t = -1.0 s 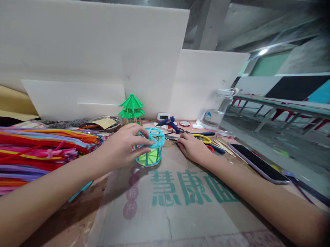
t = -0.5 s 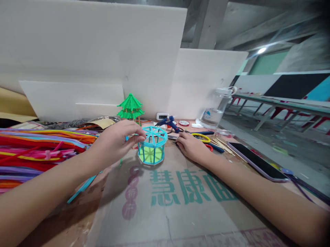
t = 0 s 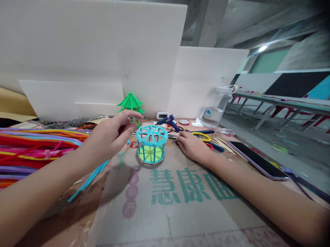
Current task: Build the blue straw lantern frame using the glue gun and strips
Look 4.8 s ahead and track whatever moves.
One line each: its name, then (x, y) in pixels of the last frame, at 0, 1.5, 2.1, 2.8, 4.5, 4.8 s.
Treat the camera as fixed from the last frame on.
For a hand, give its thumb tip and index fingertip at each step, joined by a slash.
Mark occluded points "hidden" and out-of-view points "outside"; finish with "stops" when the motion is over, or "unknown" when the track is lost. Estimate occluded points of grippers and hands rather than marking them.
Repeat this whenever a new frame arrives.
blue lantern frame with green base: (151, 144) (156, 147) (155, 148) (159, 143) stops
left hand: (137, 126)/(142, 120) (149, 144)/(152, 147) (149, 146)/(151, 141) unknown
right hand: (177, 141)/(177, 143) (169, 148)/(166, 145) (168, 147)/(167, 143) (178, 136)/(176, 129) (169, 144)/(171, 143) (169, 146)/(165, 147)

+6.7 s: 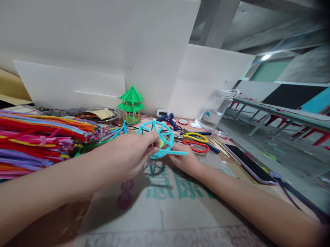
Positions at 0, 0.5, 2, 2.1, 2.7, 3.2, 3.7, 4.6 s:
blue lantern frame with green base: (159, 137) (155, 139) (153, 154) (153, 155) (152, 152) (154, 145) stops
short blue strip: (172, 152) hidden (153, 114) (153, 114) (154, 114) (158, 123) (163, 140) (158, 145)
right hand: (167, 152)/(161, 153) (165, 151)/(161, 152) (168, 154)/(161, 153) (168, 154)/(161, 153) (168, 153)/(159, 152) (166, 149)/(165, 152) (176, 141)/(173, 136) (173, 144)/(170, 144)

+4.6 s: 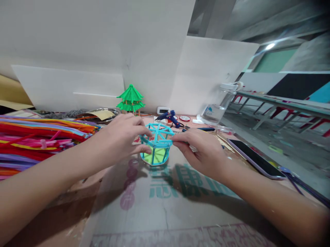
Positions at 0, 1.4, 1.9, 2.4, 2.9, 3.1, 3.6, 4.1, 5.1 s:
blue lantern frame with green base: (156, 144) (157, 145) (156, 143) (153, 138) (152, 140) (149, 142) (149, 141) (153, 139) (153, 141)
short blue strip: (159, 143) (162, 144) (160, 155) (158, 152) (156, 160) (152, 168) (154, 163) (157, 149) (154, 158)
left hand: (152, 147)/(152, 139) (153, 143)/(160, 140) (143, 150)/(148, 156) (150, 156)/(154, 151) (146, 143)/(148, 129) (146, 143)/(148, 135) (131, 118)/(136, 126) (134, 120)/(128, 127) (151, 148)/(146, 154)
right hand: (175, 142)/(171, 142) (171, 140)/(165, 143) (171, 145)/(170, 149) (169, 148)/(166, 152) (166, 156)/(161, 160) (165, 163)/(158, 167) (166, 161)/(160, 162) (169, 152)/(163, 155) (165, 164)/(158, 163)

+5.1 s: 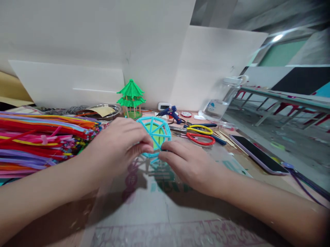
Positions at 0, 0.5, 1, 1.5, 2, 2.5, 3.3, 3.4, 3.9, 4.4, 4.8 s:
blue lantern frame with green base: (154, 136) (156, 131) (156, 135) (156, 135) (156, 134) (154, 133) (157, 127) (155, 126) (150, 126) (148, 126) (151, 129)
short blue strip: (155, 154) (160, 143) (157, 153) (158, 153) (158, 151) (159, 146) (160, 138) stops
left hand: (152, 143)/(147, 149) (112, 100)/(108, 68) (149, 148)/(152, 143) (151, 148)/(152, 151) (152, 151)/(151, 148) (149, 146)/(152, 147) (148, 139)/(153, 139) (147, 139)/(153, 139) (149, 139)/(153, 140) (146, 139)/(152, 139) (145, 139)/(153, 140)
right hand: (167, 159)/(160, 158) (170, 142)/(166, 146) (169, 149)/(164, 152) (171, 146)/(164, 149) (173, 148)/(162, 149) (171, 143)/(164, 145) (171, 136)/(166, 136) (171, 135)/(165, 136) (167, 135)/(163, 137) stops

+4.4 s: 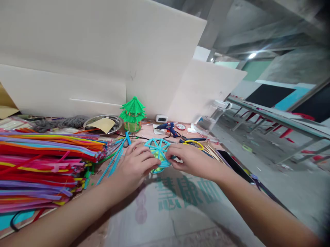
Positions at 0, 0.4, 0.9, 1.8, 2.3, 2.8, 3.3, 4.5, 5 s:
short blue strip: (164, 165) (165, 165) (164, 163) (165, 163) (168, 167) (172, 163) (176, 157) (170, 161) (153, 142)
red and yellow scissors: (193, 145) (193, 145) (193, 145) (193, 145) (193, 145) (193, 145) (193, 145) (185, 150) (203, 139)
left hand: (156, 167)/(161, 166) (154, 166)/(161, 166) (156, 165)/(160, 165) (158, 166)/(161, 165) (161, 170)/(164, 169) (169, 162)/(168, 152) (177, 163)/(178, 158) (170, 160)/(164, 161) (161, 144)/(153, 146)
right hand: (173, 161)/(169, 164) (171, 161)/(169, 163) (171, 159)/(168, 161) (170, 159)/(167, 160) (174, 164)/(171, 166) (172, 155)/(170, 157) (179, 152)/(177, 155) (189, 152)/(181, 143) (197, 145)/(192, 135)

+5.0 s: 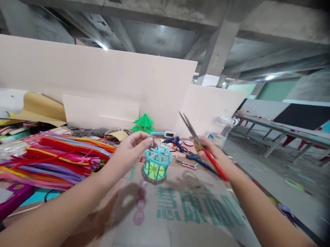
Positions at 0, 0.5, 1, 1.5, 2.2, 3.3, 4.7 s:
blue lantern frame with green base: (157, 163) (157, 163) (157, 163) (157, 163) (157, 163) (157, 163) (156, 156)
short blue strip: (152, 139) (161, 145) (163, 150) (163, 151) (147, 142) hidden (141, 149)
red and yellow scissors: (201, 146) (180, 169) (178, 169) (178, 168) (191, 173) (185, 171) (185, 171)
dark blue glue gun: (174, 141) (174, 141) (174, 141) (174, 141) (174, 141) (174, 141) (180, 174)
left hand: (156, 139)/(152, 143) (159, 149)/(155, 151) (159, 153)/(157, 155) (160, 152)/(155, 154) (148, 142)/(146, 145) (146, 153)/(147, 157) (142, 151)/(142, 153)
right hand: (195, 151)/(191, 144) (173, 176)/(165, 162) (171, 180)/(162, 164) (164, 173)/(167, 168) (192, 174)/(185, 165) (176, 146)/(177, 143) (175, 184)/(181, 186)

